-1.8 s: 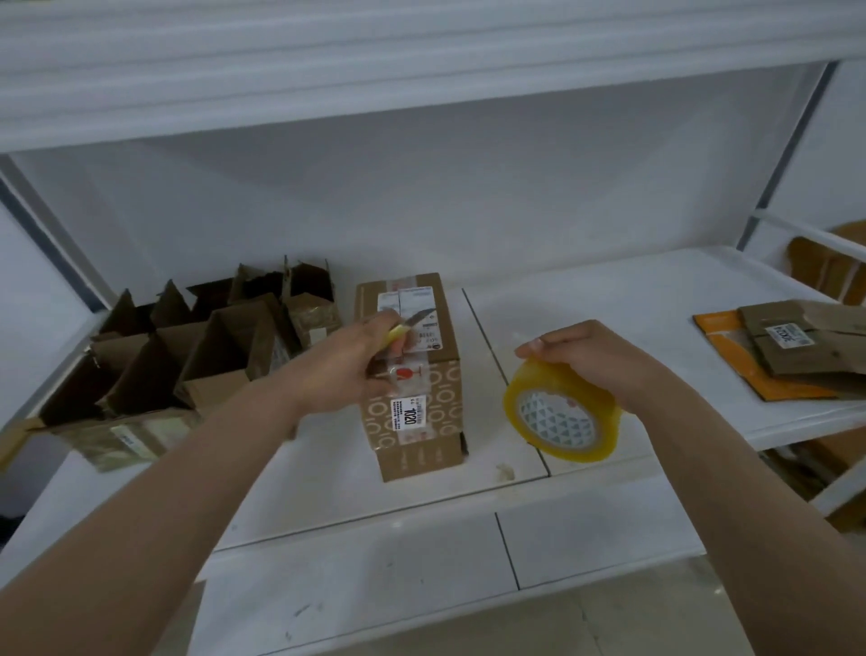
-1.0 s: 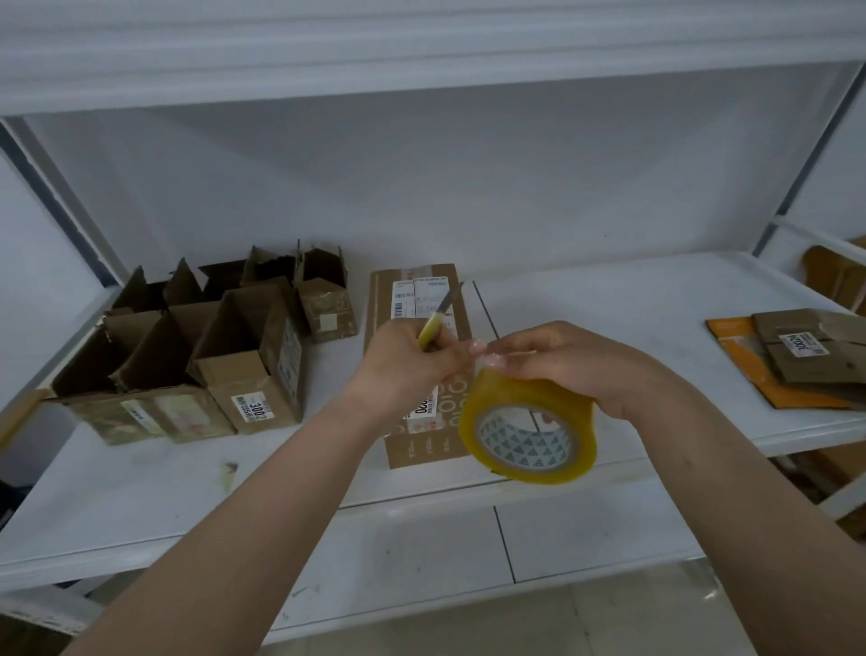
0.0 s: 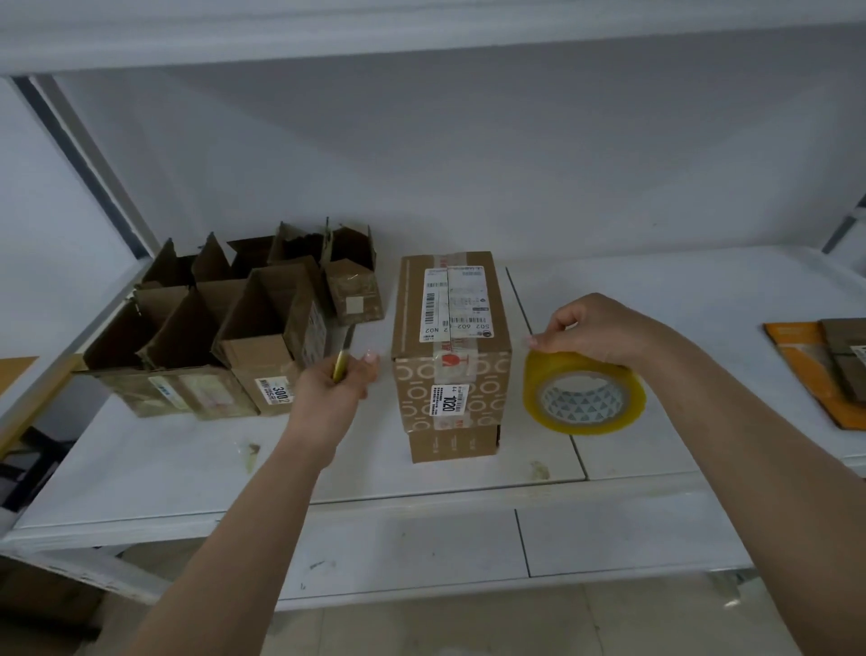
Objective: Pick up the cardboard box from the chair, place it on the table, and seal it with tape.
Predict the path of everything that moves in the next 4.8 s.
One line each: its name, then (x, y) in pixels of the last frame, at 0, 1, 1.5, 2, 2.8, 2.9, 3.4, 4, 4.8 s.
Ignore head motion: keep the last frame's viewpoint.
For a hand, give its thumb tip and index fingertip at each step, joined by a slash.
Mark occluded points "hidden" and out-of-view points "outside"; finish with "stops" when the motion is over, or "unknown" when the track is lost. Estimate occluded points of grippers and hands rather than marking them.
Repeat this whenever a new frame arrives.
patterned cardboard box with shipping label: (451, 354) (451, 354) (427, 360) (435, 359) (440, 363) (446, 364) (438, 360) (497, 409) (462, 388)
yellowish packing tape roll: (583, 391) (551, 403) (520, 432) (566, 443) (569, 459) (583, 465) (596, 467) (656, 421) (632, 429)
yellow utility knife: (342, 360) (494, 270) (459, 318) (485, 343) (496, 358) (497, 360) (484, 329) (469, 325) (430, 361)
left hand: (371, 349)/(369, 381) (498, 267)/(494, 326) (458, 320)/(457, 366) (480, 340)/(463, 379) (504, 374)/(476, 387) (501, 355)/(477, 392) (476, 361)/(457, 343) (466, 358)/(487, 316) (449, 388)/(464, 358)
right hand: (514, 338)/(542, 351) (530, 351)/(522, 353) (497, 392)/(494, 384) (511, 387)/(511, 380) (536, 390)/(526, 405) (544, 395)/(538, 408) (559, 395)/(552, 407) (645, 346)/(626, 350) (592, 336)/(576, 356)

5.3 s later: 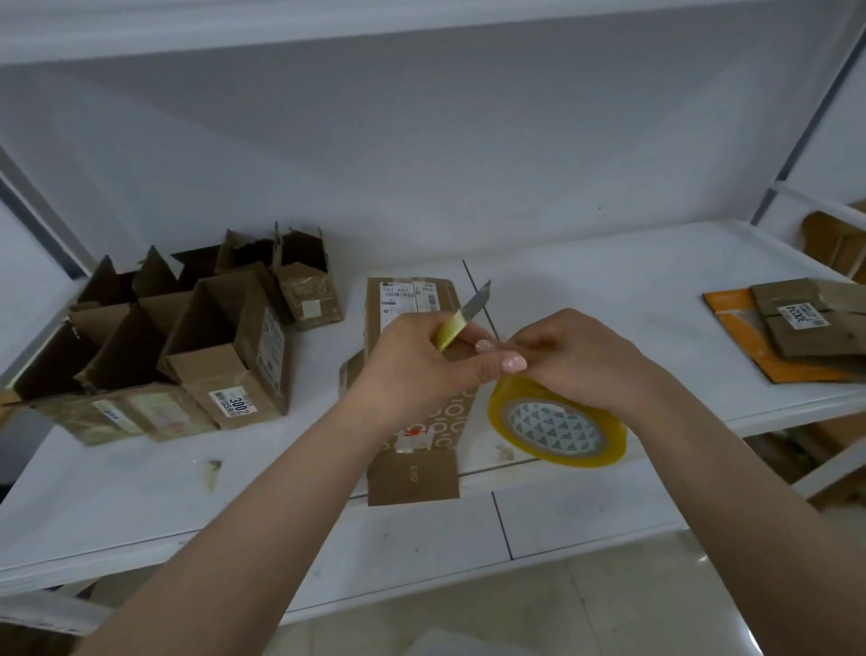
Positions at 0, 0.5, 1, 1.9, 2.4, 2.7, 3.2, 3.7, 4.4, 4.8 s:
yellowish packing tape roll: (556, 421) (535, 392) (578, 403) (513, 433) (516, 433) (520, 432) (506, 433) (540, 432) (574, 448) (566, 435)
yellow utility knife: (457, 321) (356, 307) (286, 349) (307, 408) (333, 448) (366, 408) (439, 319) (465, 353) (454, 334) (486, 343)
left hand: (523, 357)/(498, 350) (389, 314)/(388, 339) (324, 351)/(326, 375) (342, 405)/(344, 431) (353, 429)/(353, 451) (301, 347)/(312, 377) (439, 326)/(436, 369) (463, 352)/(445, 389) (468, 340)/(436, 374) (457, 385)/(446, 372)
right hand: (480, 339)/(512, 379) (527, 330)/(501, 331) (515, 351)/(540, 360) (454, 389)/(477, 394) (458, 389)/(481, 393) (463, 387)/(486, 393) (461, 389)/(476, 397) (487, 385)/(480, 392) (530, 386)/(522, 399) (524, 373)/(516, 384)

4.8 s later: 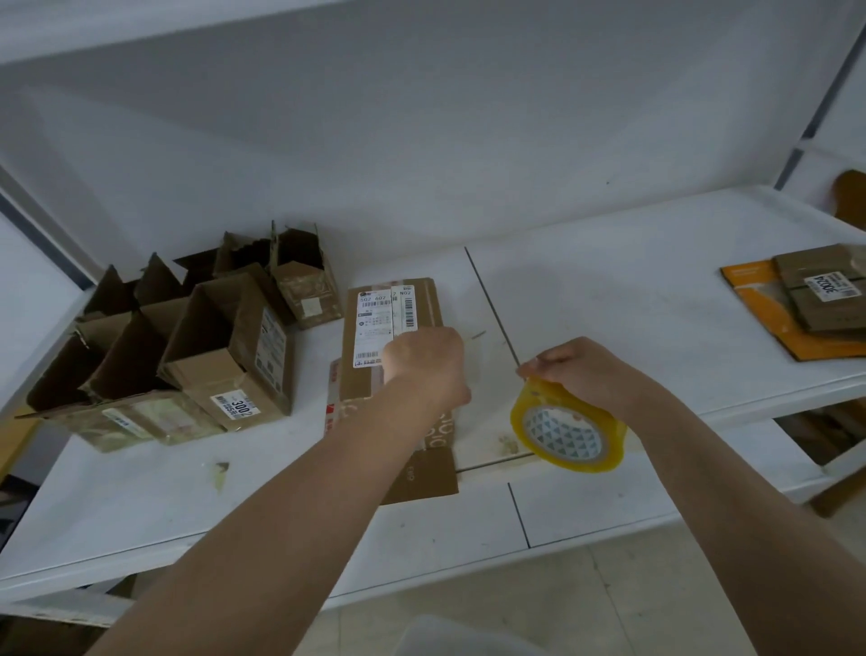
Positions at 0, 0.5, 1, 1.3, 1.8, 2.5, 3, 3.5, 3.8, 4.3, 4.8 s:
patterned cardboard box with shipping label: (396, 379) (396, 379) (396, 379) (396, 379) (396, 379) (375, 386) (375, 389) (368, 387) (366, 389) (366, 388) (375, 387)
yellowish packing tape roll: (567, 427) (557, 398) (541, 344) (548, 332) (562, 381) stops
yellow utility knife: (474, 337) (487, 309) (473, 305) (403, 294) (277, 447) (236, 473) stops
left hand: (454, 379)/(441, 366) (536, 324)/(515, 344) (533, 308)/(536, 334) (460, 300)/(472, 308) (277, 464)/(278, 461) (370, 408)/(369, 368) (362, 405)/(372, 365) (322, 408)/(348, 379) (330, 415)/(348, 377) (341, 416)/(346, 380) (367, 440)/(353, 380)
right hand: (521, 364)/(513, 376) (525, 319)/(507, 339) (536, 279)/(526, 282) (547, 302)/(550, 288) (500, 343)/(509, 326) (393, 397)/(397, 368) (398, 405)/(398, 371) (356, 410)/(400, 375) (352, 406)/(400, 371) (376, 406)/(397, 376) (399, 406)/(399, 372)

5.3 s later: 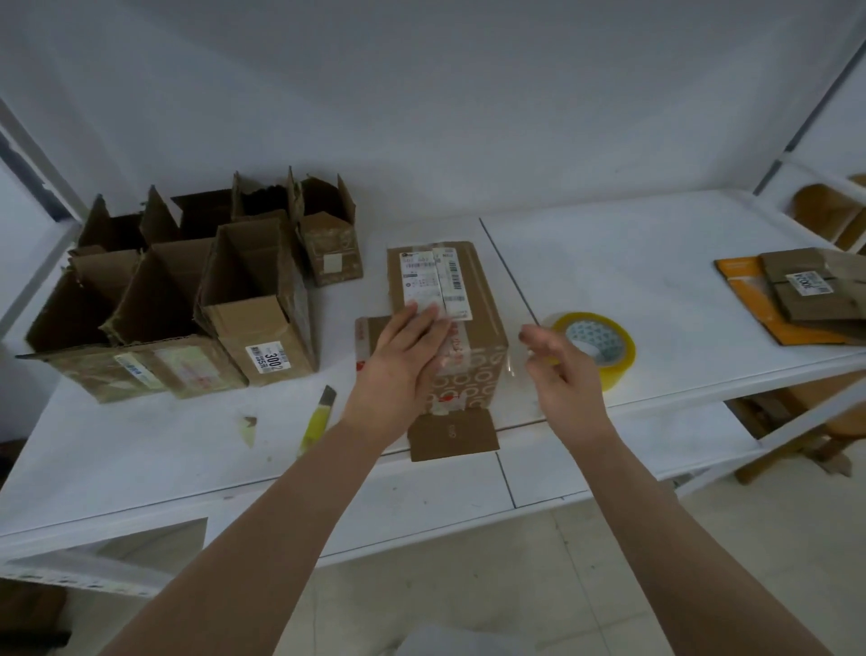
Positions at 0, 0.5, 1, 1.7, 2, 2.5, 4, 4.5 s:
patterned cardboard box with shipping label: (445, 344) (445, 344) (445, 344) (445, 342) (446, 342) (450, 338) (461, 263) (445, 332)
left hand: (435, 351)/(443, 317) (433, 353)/(440, 321) (433, 354)/(441, 320) (433, 353)/(440, 319) (434, 354)/(441, 320) (454, 312)/(442, 286) (422, 239)/(400, 178) (407, 299)/(418, 275)
right hand: (524, 355)/(522, 330) (494, 350)/(513, 373) (494, 350)/(494, 349) (478, 355)/(514, 359) (474, 380)/(506, 356) (504, 316)/(491, 321) (465, 287)/(515, 216) (471, 291)/(475, 287)

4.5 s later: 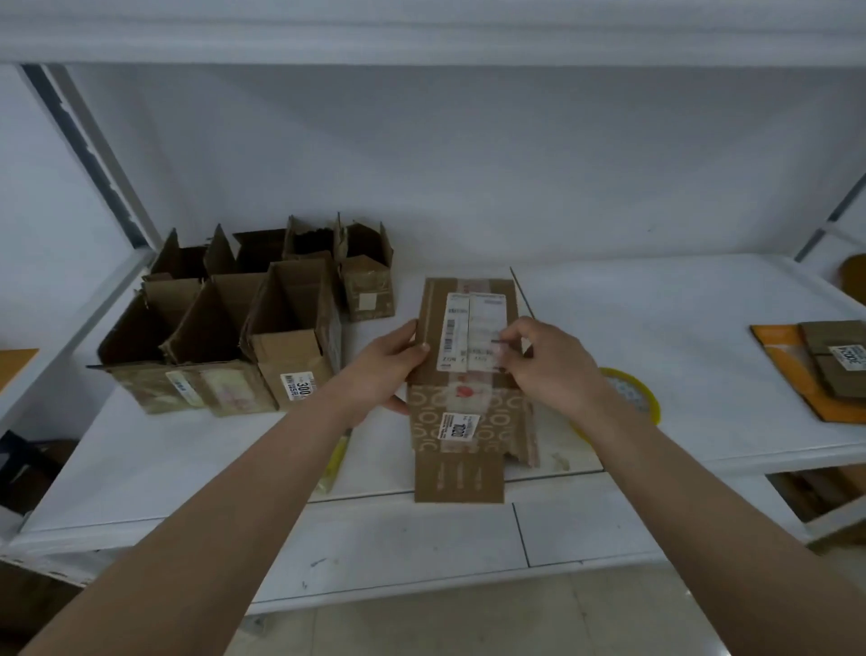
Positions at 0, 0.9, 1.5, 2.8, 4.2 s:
patterned cardboard box with shipping label: (467, 379) (462, 397) stops
left hand: (434, 344)/(445, 325) (442, 419)/(442, 360) (395, 412)/(443, 369) (434, 402)/(440, 353) (466, 410)/(473, 360)
right hand: (495, 341)/(499, 337) (474, 429)/(488, 381) (447, 412)/(486, 372) (469, 422)/(484, 376) (500, 409)/(511, 414)

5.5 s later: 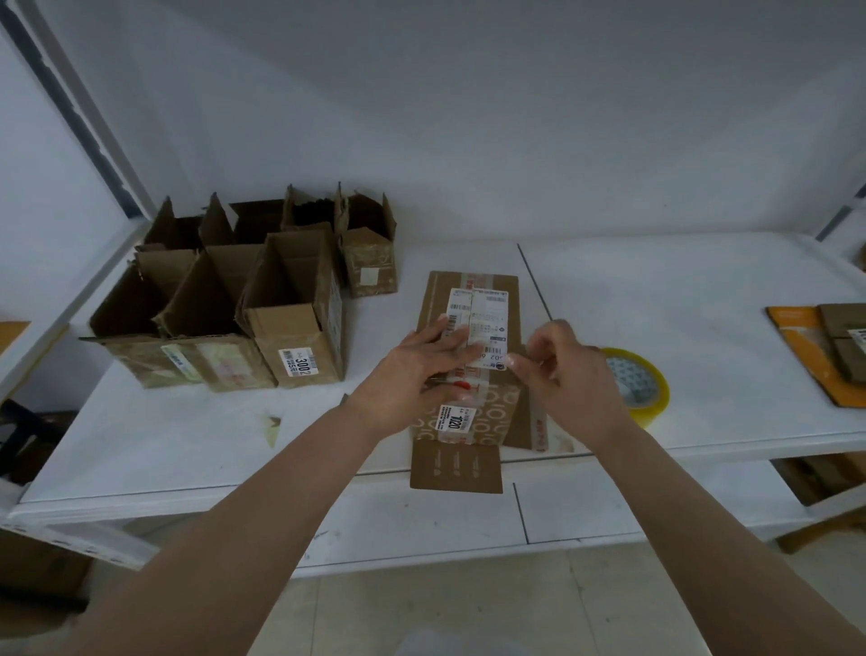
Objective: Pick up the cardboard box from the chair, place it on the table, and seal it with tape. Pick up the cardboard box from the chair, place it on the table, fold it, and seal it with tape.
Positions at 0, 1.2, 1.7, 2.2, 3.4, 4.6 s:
patterned cardboard box with shipping label: (467, 372) (497, 320) (500, 318) (491, 311) (430, 228) (441, 211)
left hand: (464, 389)/(476, 338) (416, 291)/(428, 297) (410, 318)/(410, 310) (435, 308)/(422, 306) (403, 212)/(376, 199) (556, 245)/(559, 213)
right hand: (503, 355)/(527, 349) (547, 339)/(538, 349) (559, 322)/(547, 316) (520, 331)/(539, 342) (469, 215)/(482, 235) (611, 267)/(616, 256)

